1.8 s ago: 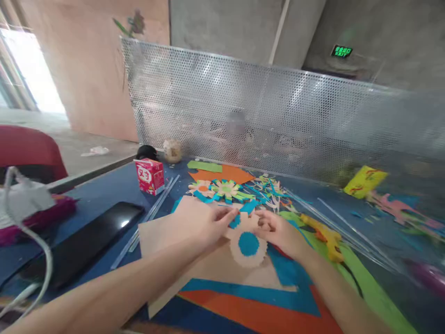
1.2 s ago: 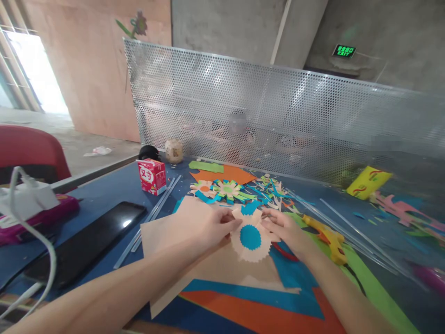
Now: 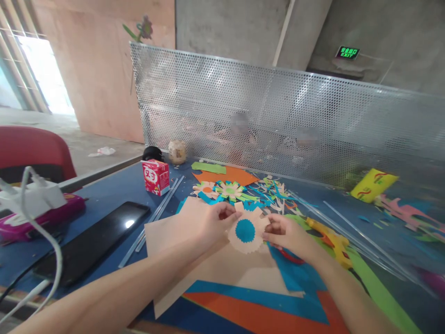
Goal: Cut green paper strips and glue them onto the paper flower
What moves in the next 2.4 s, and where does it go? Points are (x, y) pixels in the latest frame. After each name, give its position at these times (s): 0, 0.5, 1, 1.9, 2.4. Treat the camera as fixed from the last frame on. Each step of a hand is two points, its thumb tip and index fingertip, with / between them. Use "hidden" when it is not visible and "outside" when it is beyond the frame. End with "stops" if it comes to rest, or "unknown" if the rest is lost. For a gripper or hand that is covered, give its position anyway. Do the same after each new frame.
beige paper flower with blue center: (245, 231) (246, 232) (246, 233) (253, 278) (246, 258)
left hand: (245, 213)/(235, 218) (242, 215)/(234, 221) (243, 216)/(235, 220) (257, 254)/(246, 253) (248, 232)/(240, 239)
right hand: (259, 235)/(260, 225) (260, 232)/(264, 226) (261, 237)/(261, 223) (276, 221)/(276, 214) (270, 225)/(270, 221)

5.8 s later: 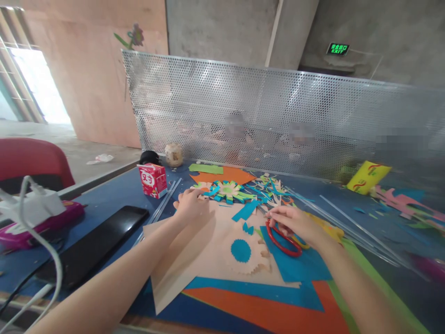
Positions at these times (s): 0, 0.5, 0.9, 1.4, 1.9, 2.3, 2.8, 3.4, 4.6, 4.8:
green paper sheet: (207, 169) (207, 169) (207, 169) (207, 169) (207, 169) (207, 169) (207, 169) (207, 169) (204, 170) (211, 158)
blue paper strip: hidden hidden hidden hidden hidden (206, 192) (211, 190) (218, 208) hidden hidden
right hand: (268, 213)/(265, 217) (268, 213)/(266, 218) (268, 214)/(266, 220) (268, 214)/(267, 220) (269, 215)/(266, 217) (267, 218)/(266, 216) (271, 216)/(268, 212) (259, 204)/(259, 205) (215, 172)/(217, 169) (220, 160)/(222, 158)

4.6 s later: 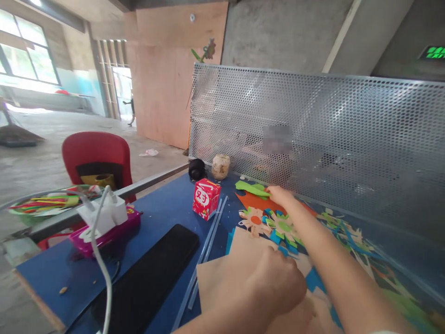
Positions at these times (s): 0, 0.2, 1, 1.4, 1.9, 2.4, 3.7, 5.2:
green paper sheet: (252, 188) (265, 178) (299, 233) (313, 239) (287, 207) (278, 201) (268, 194) (303, 223)
red and yellow scissors: outside outside outside outside outside outside outside (444, 238)
left hand: (301, 287)/(290, 288) (300, 284)/(290, 287) (328, 268)/(316, 250) (323, 262)/(304, 229) (293, 238)/(286, 212) (282, 226)/(272, 204) (285, 217)/(269, 205) (313, 245)/(300, 234)
right hand: (266, 194)/(267, 191) (277, 182)/(279, 180) (336, 297)/(316, 277) (347, 272)/(339, 262) (368, 279)/(368, 280) (390, 328)/(396, 328) (378, 286)/(400, 282) (430, 233)/(443, 233)

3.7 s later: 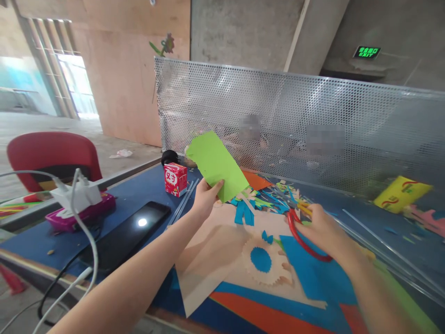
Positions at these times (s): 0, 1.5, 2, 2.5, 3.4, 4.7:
green paper sheet: (217, 166) (239, 182) (239, 181) (235, 176) (206, 160) (224, 165)
red and yellow scissors: (303, 229) (323, 178) (337, 193) (332, 187) (267, 230) (272, 230)
left hand: (226, 179)/(219, 175) (241, 192)/(240, 191) (239, 191)/(239, 189) (236, 186)/(234, 185) (214, 172)/(211, 172) (228, 183)/(224, 182)
right hand: (290, 216)/(303, 211) (326, 181)/(333, 180) (335, 186)/(342, 186) (314, 189)/(318, 195) (262, 232)/(270, 248) (263, 234)/(269, 247)

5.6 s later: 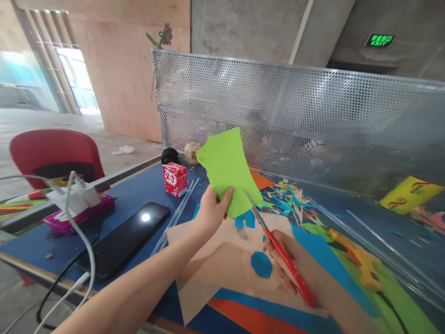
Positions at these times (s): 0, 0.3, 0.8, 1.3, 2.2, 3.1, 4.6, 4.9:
green paper sheet: (229, 173) (232, 173) (234, 176) (239, 184) (243, 186) (234, 192) (252, 225) (251, 224)
red and yellow scissors: (278, 249) (279, 248) (277, 247) (277, 246) (279, 248) hidden (295, 226) (294, 227)
left hand: (234, 188)/(228, 191) (236, 190)/(230, 193) (238, 192)/(232, 197) (243, 197)/(237, 198) (243, 198)/(240, 198) (233, 195)/(233, 191) (261, 228)/(259, 227) (261, 226)/(259, 223)
right hand: (259, 240)/(259, 249) (261, 239)/(259, 246) (261, 236)/(258, 244) (268, 231)/(269, 250) (261, 236)/(267, 247) unknown

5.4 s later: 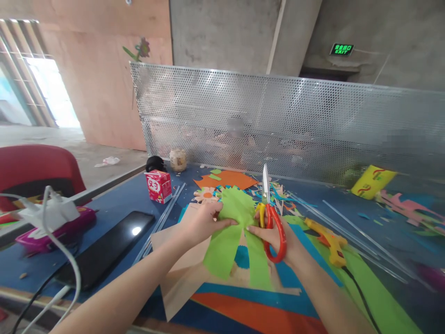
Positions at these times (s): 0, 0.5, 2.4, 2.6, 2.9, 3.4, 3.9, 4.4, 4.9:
green paper sheet: (231, 228) (231, 234) (211, 172) stops
green paper strip: hidden hidden hidden (254, 224) (242, 209) (223, 194) (241, 220) stops
red and yellow scissors: (270, 220) (271, 219) hidden (281, 210) (283, 214) (286, 241) (284, 247) (281, 255) (281, 255)
left hand: (238, 223)/(227, 222) (237, 225)/(224, 226) (239, 176)/(238, 174) (255, 234)/(260, 194) (239, 216)/(244, 204) (219, 188)/(218, 185) (244, 216)/(240, 209) (243, 215)/(237, 213) (238, 210)/(236, 207)

